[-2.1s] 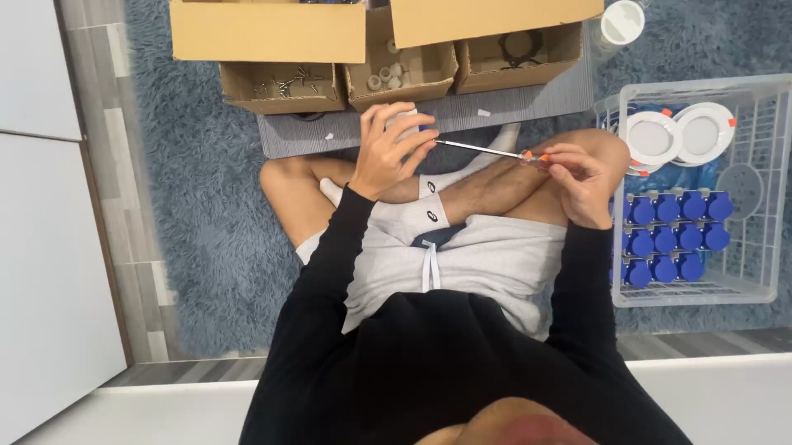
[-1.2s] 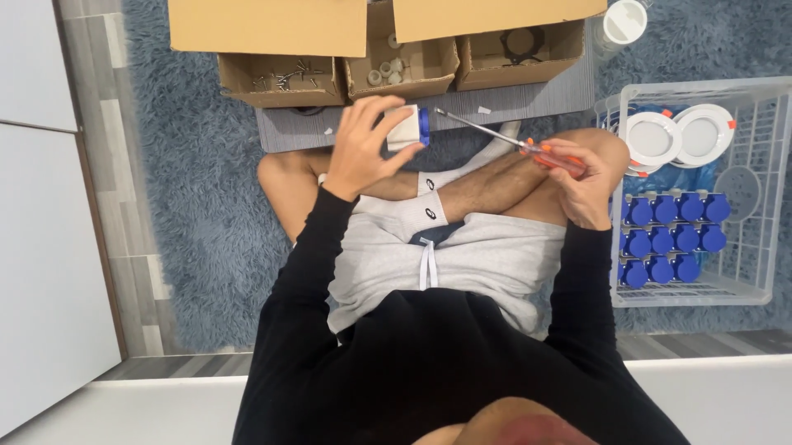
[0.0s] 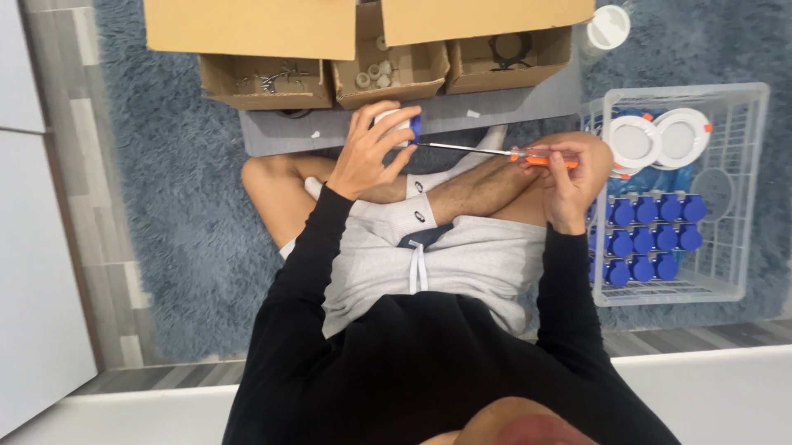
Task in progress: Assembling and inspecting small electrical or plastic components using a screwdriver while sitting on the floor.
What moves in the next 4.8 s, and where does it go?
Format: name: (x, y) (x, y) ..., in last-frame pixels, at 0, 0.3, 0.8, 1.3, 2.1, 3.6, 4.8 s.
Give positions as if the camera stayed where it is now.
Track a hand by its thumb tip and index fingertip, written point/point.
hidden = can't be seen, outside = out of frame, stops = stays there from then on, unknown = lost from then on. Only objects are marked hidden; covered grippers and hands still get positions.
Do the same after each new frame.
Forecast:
left hand: (418, 144)/(415, 136) (414, 144)/(416, 134) (414, 145)/(422, 134) (415, 145)/(423, 135) (415, 146)/(424, 134) (415, 146)/(424, 134) (337, 103)/(337, 104)
right hand: (559, 154)/(559, 146) (558, 155)/(558, 147) (554, 150)/(552, 142) (543, 148)/(535, 143) (527, 167)/(534, 138) (535, 160)/(528, 154) (555, 164)/(545, 152)

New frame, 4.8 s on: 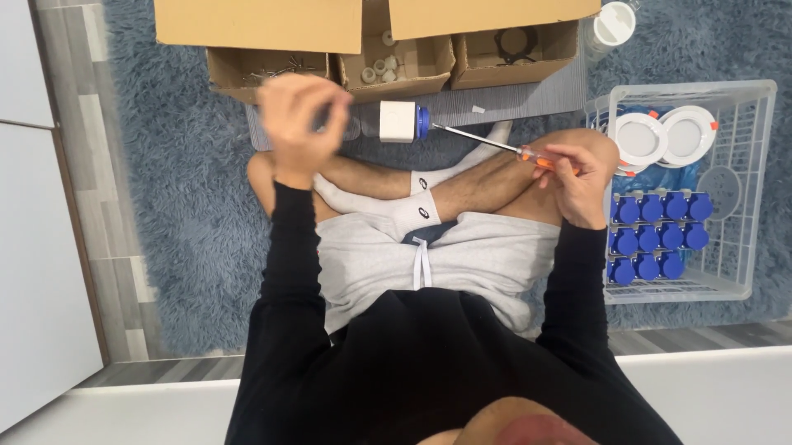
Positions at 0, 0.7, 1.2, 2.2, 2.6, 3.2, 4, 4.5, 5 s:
orange-handled screwdriver: (509, 148) (510, 143) (507, 150) (503, 152) (498, 145) (497, 148) (508, 149) (508, 159) (474, 178)
small metal screw: hidden hidden (427, 136) (426, 141) (423, 141) (419, 139) (427, 136) (426, 152) (297, 77)
left hand: (341, 96)/(341, 97) (418, 142)/(419, 103) (423, 145)/(423, 133) (423, 141)/(428, 132) (422, 142)/(427, 133) (417, 142)/(425, 133) (426, 136)/(428, 130) (429, 150)/(431, 141) (304, 77)/(296, 77)
right hand: (560, 160)/(550, 148) (572, 153)/(560, 141) (568, 154)/(556, 145) (548, 148)/(536, 145) (532, 154)/(531, 139) (528, 147)/(522, 137) (545, 153)/(542, 144) (547, 162)/(544, 153) (508, 181)/(503, 169)

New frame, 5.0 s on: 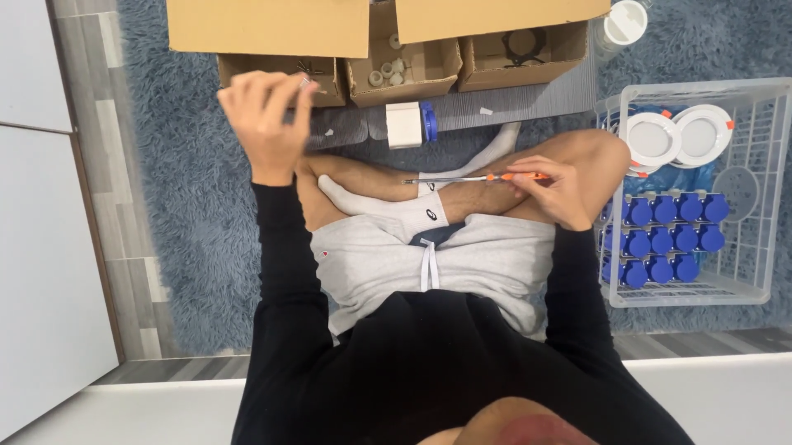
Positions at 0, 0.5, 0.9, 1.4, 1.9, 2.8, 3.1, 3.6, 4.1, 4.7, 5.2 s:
orange-handled screwdriver: (480, 178) (458, 168) (429, 197) (425, 201) (424, 197) (426, 198) (427, 198) (427, 198) (427, 198) (423, 192) (446, 191)
blue socket with hinged lid: (428, 121) (428, 121) (425, 126) (419, 132) (406, 132) (427, 202) (424, 196) (396, 197) (387, 194) (388, 189) (376, 190)
black ring gasket: hidden hidden hidden hidden hidden (437, 199) (441, 179) (561, 71) (528, 52) (525, 50) hidden
left hand: (313, 78)/(305, 77) (420, 145)/(419, 123) (418, 151)/(436, 120) (428, 157)/(436, 124) (420, 158)/(417, 129) (441, 221)/(434, 203) (437, 215)/(427, 195) (411, 219)/(389, 186) (391, 206)/(384, 179) (370, 187)/(388, 167) (380, 191)/(378, 173)
right hand: (514, 181)/(509, 170) (474, 183)/(471, 170) (432, 235)/(426, 217) (423, 242)/(418, 222) (423, 229)/(422, 217) (446, 184)/(441, 180) (457, 179)/(454, 175) (575, 77)/(573, 70) (541, 71)/(541, 64) (416, 213)/(426, 190) (454, 206)/(450, 182)

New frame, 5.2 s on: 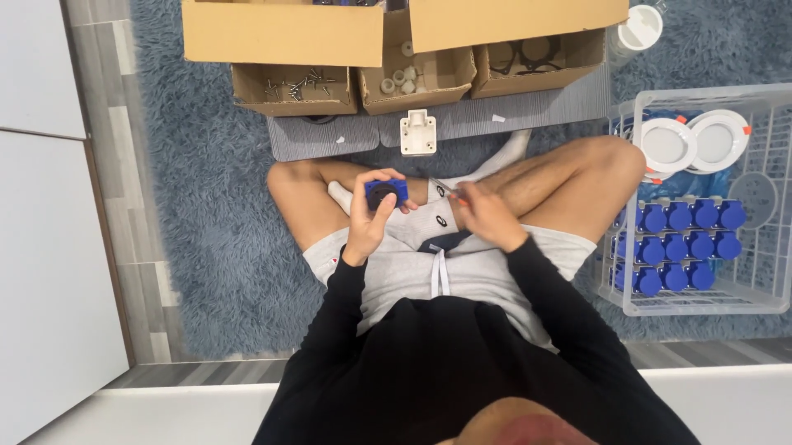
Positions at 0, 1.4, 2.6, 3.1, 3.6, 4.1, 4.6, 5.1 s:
orange-handled screwdriver: (455, 194) (468, 210) (445, 216) (440, 215) stops
blue socket with hinged lid: (386, 194) (384, 191) (370, 191) stops
left hand: (390, 196)/(388, 178) (394, 182)/(394, 179) (384, 172)/(385, 181) (376, 173)/(379, 182) stops
right hand: (463, 210)/(459, 185) (488, 224)/(488, 212) (465, 232)/(465, 217) (458, 228)/(456, 212) (457, 232)/(454, 220) (452, 233)/(453, 225) (458, 231)/(459, 217) (454, 236)/(455, 224)

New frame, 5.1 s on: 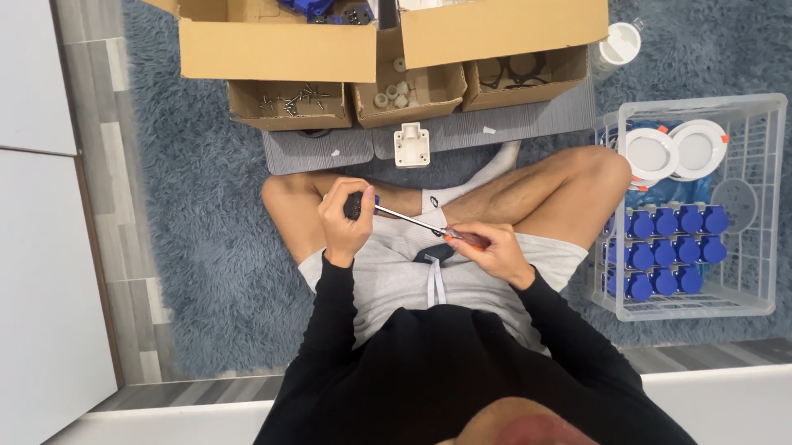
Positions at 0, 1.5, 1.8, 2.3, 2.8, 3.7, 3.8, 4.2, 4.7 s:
orange-handled screwdriver: (432, 227) (422, 234) (423, 231) (423, 230) (420, 234) stops
right hand: (448, 243)/(448, 231) (445, 244)/(435, 243) (441, 244)/(435, 239) (440, 247)/(439, 233) (434, 250)/(431, 241) (440, 247)/(432, 243) (439, 248)/(431, 245) (439, 246)/(435, 234) (433, 252)/(429, 239)

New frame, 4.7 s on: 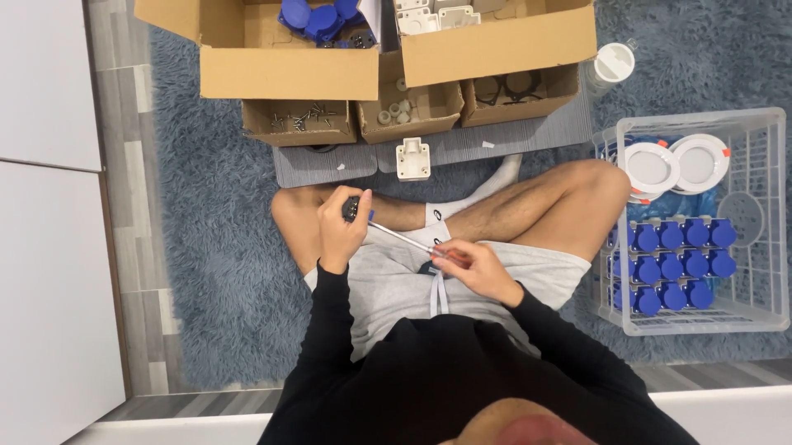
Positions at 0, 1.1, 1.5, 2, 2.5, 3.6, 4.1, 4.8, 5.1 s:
orange-handled screwdriver: (422, 246) (422, 242) (421, 244) (421, 247) (447, 236) (423, 212) stops
blue socket with hinged lid: (355, 209) (354, 211) (354, 211) (358, 211) (351, 212) (426, 236) (429, 245) (430, 252) (430, 242)
left hand: (369, 191)/(368, 203) (363, 191)/(367, 205) (364, 192)/(367, 207) (370, 192)/(372, 206) (362, 198)/(360, 200) (424, 218)/(446, 224) (414, 218)/(437, 227) (421, 232)/(435, 249) (420, 224)/(436, 220)
right hand: (438, 262)/(434, 250) (441, 256)/(439, 244) (438, 259)/(436, 246) (440, 265)/(435, 253) (454, 256)/(453, 239) (419, 258)/(426, 215) (421, 264)/(429, 225) (462, 240)/(445, 243) (421, 262)/(431, 223)

